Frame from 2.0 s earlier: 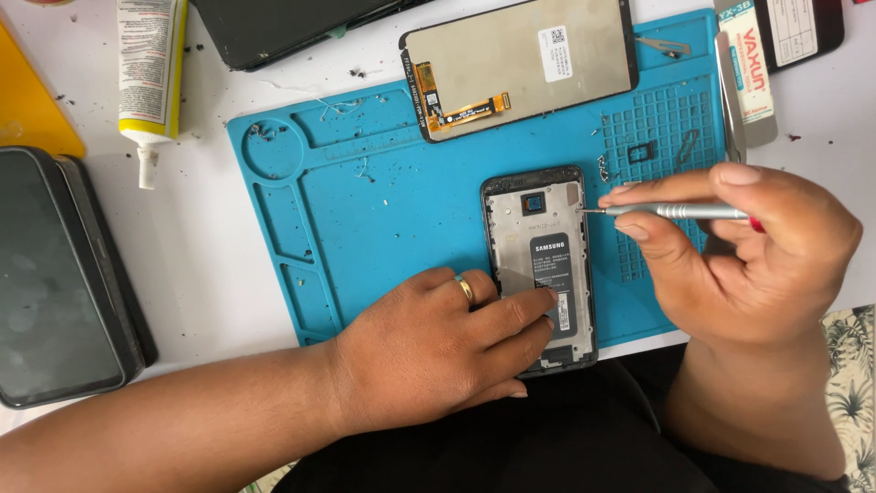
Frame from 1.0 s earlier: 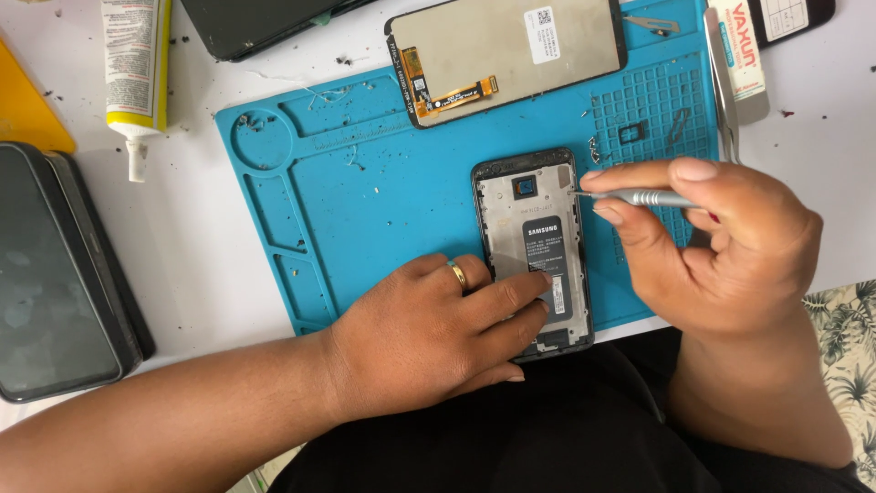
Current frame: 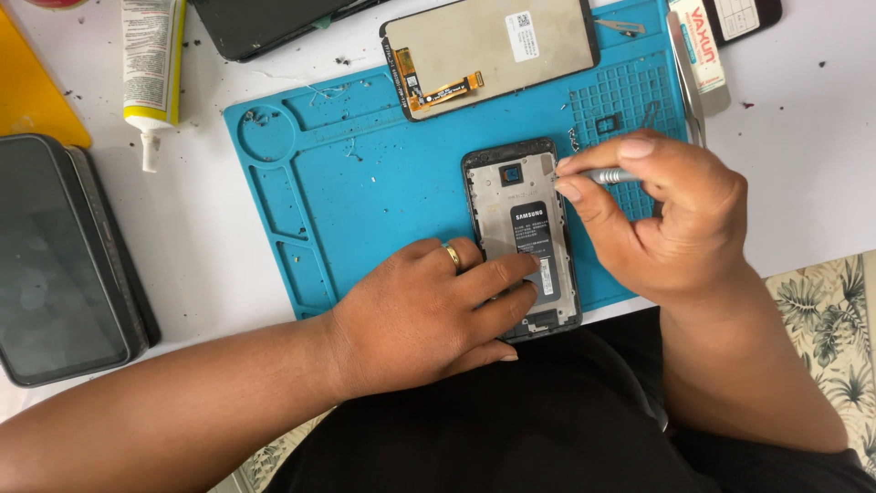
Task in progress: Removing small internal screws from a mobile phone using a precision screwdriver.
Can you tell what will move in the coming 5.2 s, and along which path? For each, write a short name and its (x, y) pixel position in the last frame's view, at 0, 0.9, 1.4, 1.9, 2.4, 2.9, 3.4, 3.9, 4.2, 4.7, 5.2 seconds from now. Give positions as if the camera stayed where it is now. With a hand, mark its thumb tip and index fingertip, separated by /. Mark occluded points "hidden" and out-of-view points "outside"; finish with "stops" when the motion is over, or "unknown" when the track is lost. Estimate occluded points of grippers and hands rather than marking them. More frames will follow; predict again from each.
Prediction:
silver precision screwdriver with red cap: (616, 175) (599, 297) (591, 360) (725, 95) (682, 92) (696, 100) (682, 218) (676, 212) (674, 211) (675, 209) (669, 217)
opened Samsung phone body: (521, 240) (519, 256) (520, 261) (521, 240) (520, 236) (524, 239) (521, 231) stops
left hand: (513, 350)/(526, 291) (539, 376)/(509, 285) (522, 334)/(491, 312) (516, 301)/(500, 292) (510, 292)/(493, 288) (522, 346)/(541, 346) (524, 320)/(534, 311) stops
right hand: (570, 182)/(621, 142) (574, 353)/(530, 328) (573, 367)/(542, 282) (688, 88)/(733, 79) (642, 90)/(795, 22) (660, 95)/(812, 28) (667, 209)/(816, 181) (659, 209)/(798, 172) (658, 206)/(798, 167) (657, 207)/(794, 165) (651, 215)/(791, 180)

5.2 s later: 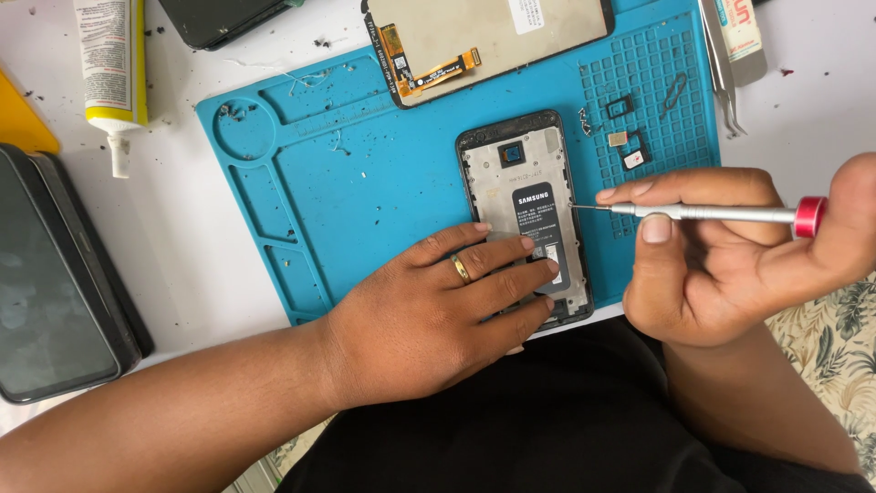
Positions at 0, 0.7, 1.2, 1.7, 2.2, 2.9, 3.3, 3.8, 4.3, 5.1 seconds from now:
silver precision screwdriver with red cap: (694, 212) (665, 234) (643, 222) (644, 224) (663, 207) (655, 218) (641, 223) (641, 213) (651, 196) (651, 213)
left hand: (533, 325)/(540, 311) (531, 328)/(540, 313) (530, 328)/(539, 314) (531, 331)/(539, 314) (531, 327)/(540, 311) (534, 327)/(543, 310) (535, 324)/(542, 312) (531, 328)/(541, 315) (516, 331)/(456, 329) (512, 317)/(457, 316)
right hand: (672, 207)/(851, 174) (634, 224)/(748, 233) (614, 221)/(691, 180) (603, 228)/(679, 191) (614, 207)/(723, 184) (597, 223)/(699, 198) (594, 232)/(667, 209) (595, 218)/(669, 178) (631, 201)/(695, 122) (620, 225)/(692, 184)

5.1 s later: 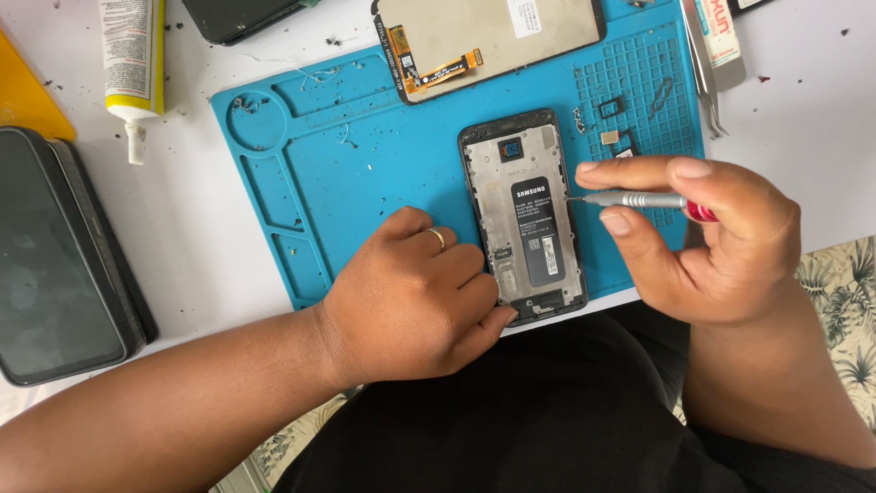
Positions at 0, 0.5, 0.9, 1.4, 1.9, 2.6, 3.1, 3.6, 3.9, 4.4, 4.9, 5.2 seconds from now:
silver precision screwdriver with red cap: (641, 199) (642, 204) (669, 193) (629, 215) (649, 219) (716, 169) (625, 176) (596, 182) (722, 140) (736, 76) (712, 82) (707, 84)
opened Samsung phone body: (523, 218) (524, 217) (524, 218) (514, 215) (548, 223) (541, 237) (540, 242) (520, 234) (518, 232) stops
left hand: (510, 304)/(457, 303) (513, 303)/(460, 303) (515, 326)/(470, 307) (514, 321)/(478, 302) (516, 329)/(497, 288) (464, 239)/(491, 215) (509, 291)/(507, 235) (498, 270)/(491, 243) (496, 268)/(488, 248) (501, 266)/(492, 244) stops
right hand: (612, 213)/(678, 169) (605, 211)/(667, 173) (651, 209)/(723, 86) (588, 230)/(588, 161) (606, 238)/(582, 204) (677, 183)/(660, 121) (595, 189)/(590, 111) (550, 183)/(563, 112) (713, 121)/(651, 148) (689, 76)/outside (680, 78)/outside (673, 77)/outside

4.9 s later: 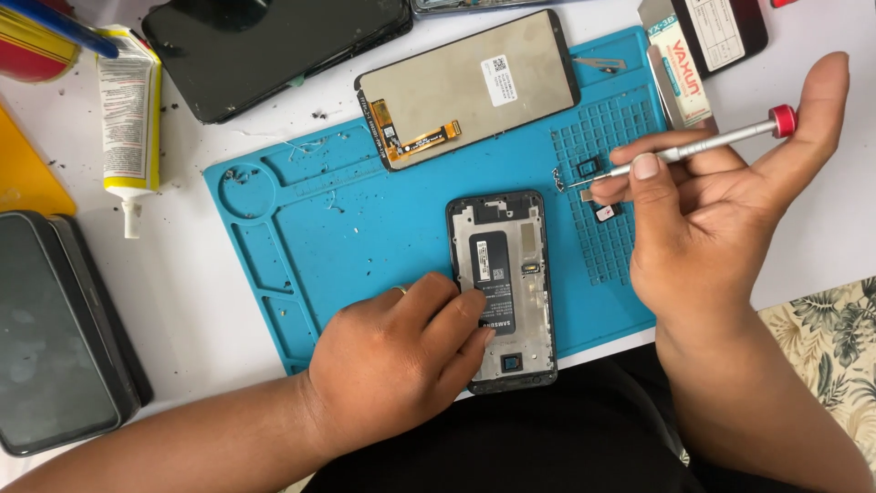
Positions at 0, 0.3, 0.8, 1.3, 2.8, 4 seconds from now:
silver precision screwdriver with red cap: (680, 152) (676, 153) (679, 158) (698, 178) (590, 195) (608, 224)
right hand: (649, 148)/(819, 77) (644, 144)/(815, 80) (648, 153)/(820, 88) (666, 172)/(801, 143) (565, 197)/(687, 136) (537, 209)/(508, 193)

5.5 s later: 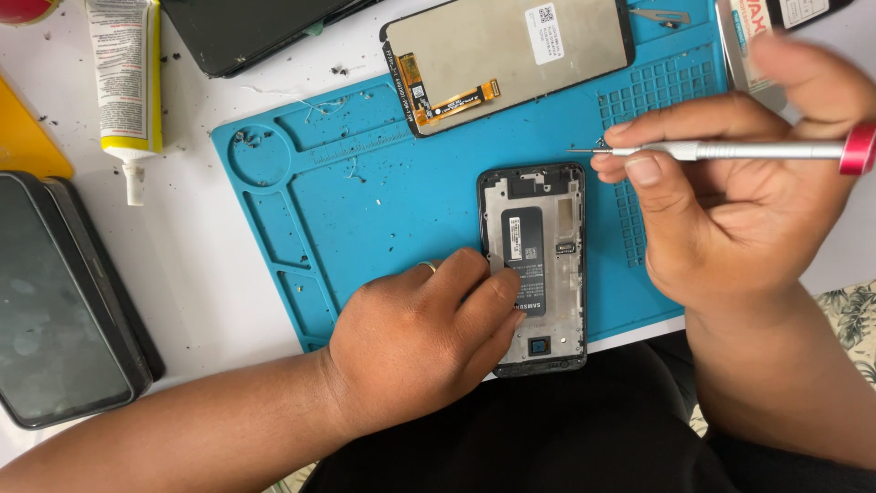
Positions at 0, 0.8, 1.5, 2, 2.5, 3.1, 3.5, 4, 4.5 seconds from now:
silver precision screwdriver with red cap: (714, 151) (665, 163) (650, 170) (619, 177) (614, 173) (610, 168) (603, 177) (613, 176) (621, 182)
right hand: (638, 141)/(752, 58) (615, 171)/(788, 104) (605, 177)/(759, 111) (572, 181)/(670, 138) (574, 183)/(654, 125) (565, 182)/(643, 131) (584, 191)/(625, 156) (600, 184)/(649, 139) (603, 190)/(679, 151)

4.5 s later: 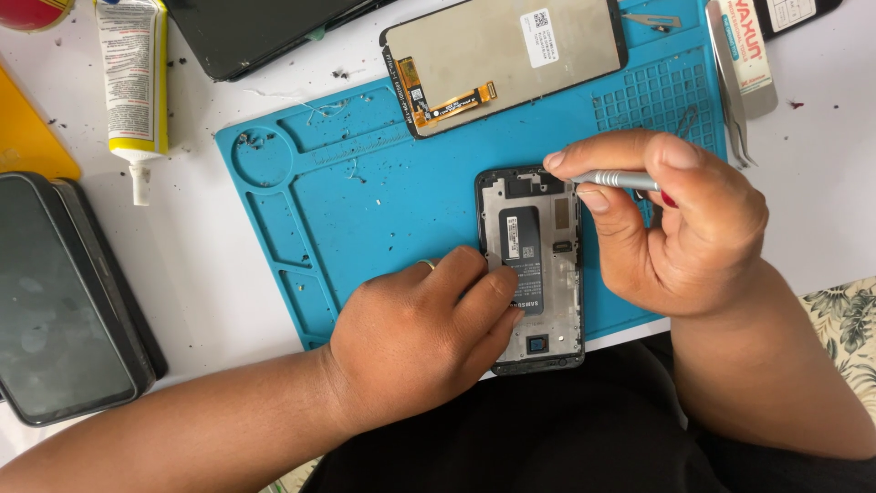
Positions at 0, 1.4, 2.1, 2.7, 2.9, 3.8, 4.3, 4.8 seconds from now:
silver precision screwdriver with red cap: (612, 178) (598, 163) (593, 165) (600, 167) (598, 164) (585, 172) (597, 169) (610, 161)
right hand: (597, 187)/(665, 145) (549, 181)/(612, 122) (557, 171)/(597, 145) (547, 172)/(619, 137) (564, 179)/(611, 134) (568, 192)/(590, 136) (566, 173)/(609, 140) (566, 163)/(639, 128)

